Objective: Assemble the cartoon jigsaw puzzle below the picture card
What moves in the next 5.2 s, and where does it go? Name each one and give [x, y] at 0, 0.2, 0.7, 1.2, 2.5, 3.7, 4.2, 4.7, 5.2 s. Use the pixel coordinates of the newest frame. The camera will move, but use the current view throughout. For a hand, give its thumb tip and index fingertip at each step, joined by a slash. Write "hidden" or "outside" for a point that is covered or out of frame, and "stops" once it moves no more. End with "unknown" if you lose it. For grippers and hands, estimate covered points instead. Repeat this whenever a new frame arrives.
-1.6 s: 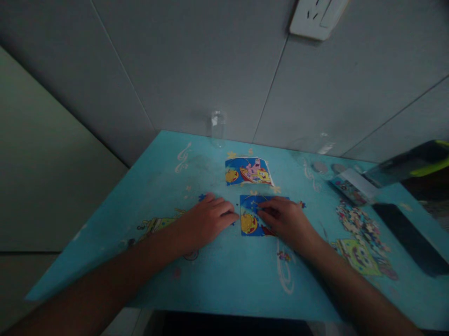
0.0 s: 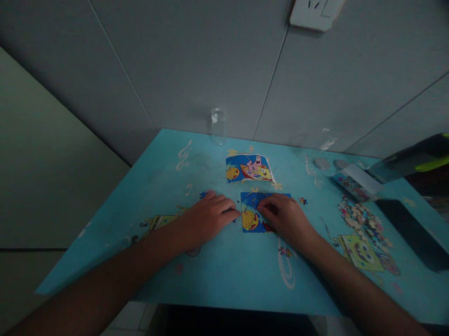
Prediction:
blue jigsaw piece: [256, 206] [257, 204] [271, 195] [257, 203] [260, 203] [239, 247] stops
left hand: [232, 220]/[240, 215] [232, 220]/[240, 215] [231, 220]/[240, 215] [232, 220]/[240, 215] [231, 219]/[239, 214] [205, 198]/[204, 190] [207, 198]/[207, 194] [205, 197]/[212, 191] [206, 196]/[214, 194]
right hand: [261, 207]/[259, 209] [262, 206]/[261, 209] [276, 197]/[272, 194] [263, 205]/[260, 205] [264, 204]/[263, 208] [248, 247]/[243, 249] stops

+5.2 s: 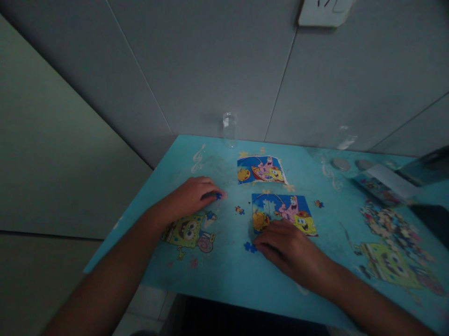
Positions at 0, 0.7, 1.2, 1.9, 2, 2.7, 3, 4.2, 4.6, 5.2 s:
blue jigsaw piece: [218, 196] [219, 197] [220, 197] [229, 202] [237, 203] [253, 193] [263, 200] hidden [266, 252] [267, 260]
left hand: [219, 197]/[226, 195] [220, 196]/[222, 195] [221, 198]/[221, 197] [228, 203]/[228, 201] [236, 206]/[234, 204] [252, 201]/[256, 199] [253, 208]/[260, 204] [242, 184]/[251, 185] [222, 167]/[230, 167] [210, 223]/[204, 213]
right hand: [259, 247]/[255, 250] [259, 248]/[255, 250] [259, 248]/[255, 249] [260, 241]/[256, 242] [263, 231]/[256, 229] [275, 203]/[269, 200] [270, 203]/[265, 204] [283, 204]/[281, 203] [267, 250]/[261, 253] [265, 252]/[264, 254]

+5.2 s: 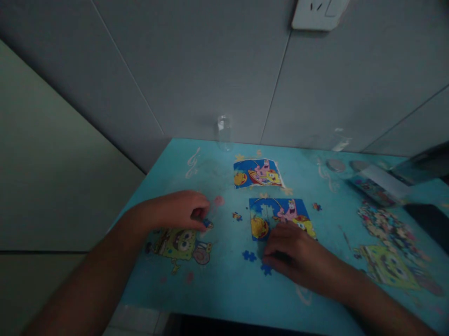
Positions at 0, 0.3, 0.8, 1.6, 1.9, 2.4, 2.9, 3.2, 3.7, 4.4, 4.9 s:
blue jigsaw piece: [249, 256] [247, 256] [258, 230] [266, 213] [260, 209] stops
small blue jigsaw piece: [207, 223] [209, 220] [222, 213] hidden hidden hidden hidden hidden hidden hidden hidden
left hand: [206, 231]/[199, 221] [209, 226]/[200, 221] [226, 217]/[219, 217] [255, 223]/[261, 214] [254, 222]/[261, 214] [254, 222]/[263, 212] [253, 225]/[264, 212] [253, 223]/[264, 213] [252, 225]/[265, 215] [255, 223]/[265, 209] [254, 222]/[265, 209]
right hand: [264, 261]/[264, 262] [250, 265]/[245, 257] [263, 237]/[258, 230] [277, 221]/[269, 217] [268, 215]/[263, 214] [271, 219]/[262, 213] stops

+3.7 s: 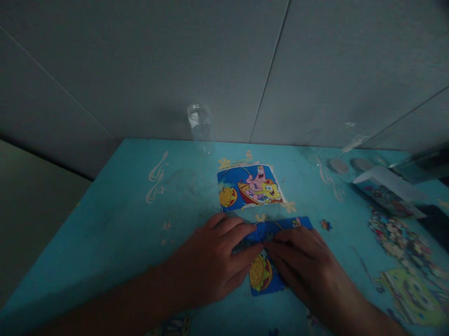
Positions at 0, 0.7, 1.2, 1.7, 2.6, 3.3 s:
left hand: [250, 267]/[266, 248] [254, 265]/[266, 239] [253, 263]/[265, 240] [240, 248]/[256, 240] [211, 237]/[227, 227] [203, 273]/[195, 252]
right hand: [276, 256]/[264, 250] [274, 258]/[264, 250] [274, 256]/[262, 250] [300, 231]/[291, 224] [311, 226]/[300, 221] [330, 211]/[320, 204]

